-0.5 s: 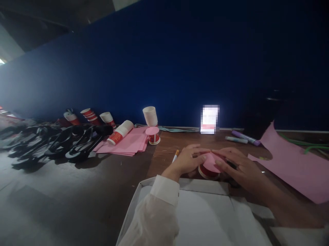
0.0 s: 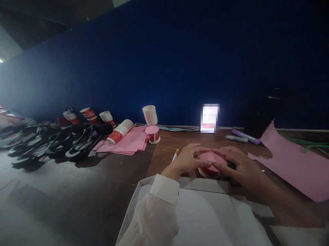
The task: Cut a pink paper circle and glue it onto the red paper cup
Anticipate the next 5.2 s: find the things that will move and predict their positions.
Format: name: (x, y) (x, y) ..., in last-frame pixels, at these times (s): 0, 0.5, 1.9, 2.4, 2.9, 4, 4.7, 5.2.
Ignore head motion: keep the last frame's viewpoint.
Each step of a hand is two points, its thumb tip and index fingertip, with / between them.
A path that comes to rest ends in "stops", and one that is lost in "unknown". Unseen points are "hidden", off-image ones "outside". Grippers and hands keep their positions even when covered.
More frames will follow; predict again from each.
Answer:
left hand: (214, 165)/(211, 150) (214, 165)/(210, 150) (206, 156)/(203, 145) (208, 157)/(204, 146) (210, 157)/(204, 146) (216, 164)/(205, 147) (216, 163)/(205, 147) (214, 161)/(205, 148)
right hand: (214, 162)/(212, 152) (213, 163)/(212, 152) (219, 152)/(216, 146) stops

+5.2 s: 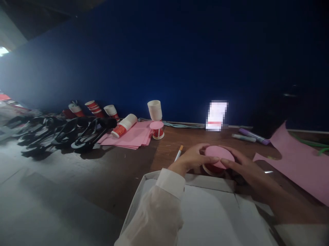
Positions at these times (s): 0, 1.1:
left hand: (222, 159)/(211, 145) (213, 150)/(209, 145)
right hand: (220, 155)/(218, 145) (225, 150)/(221, 145)

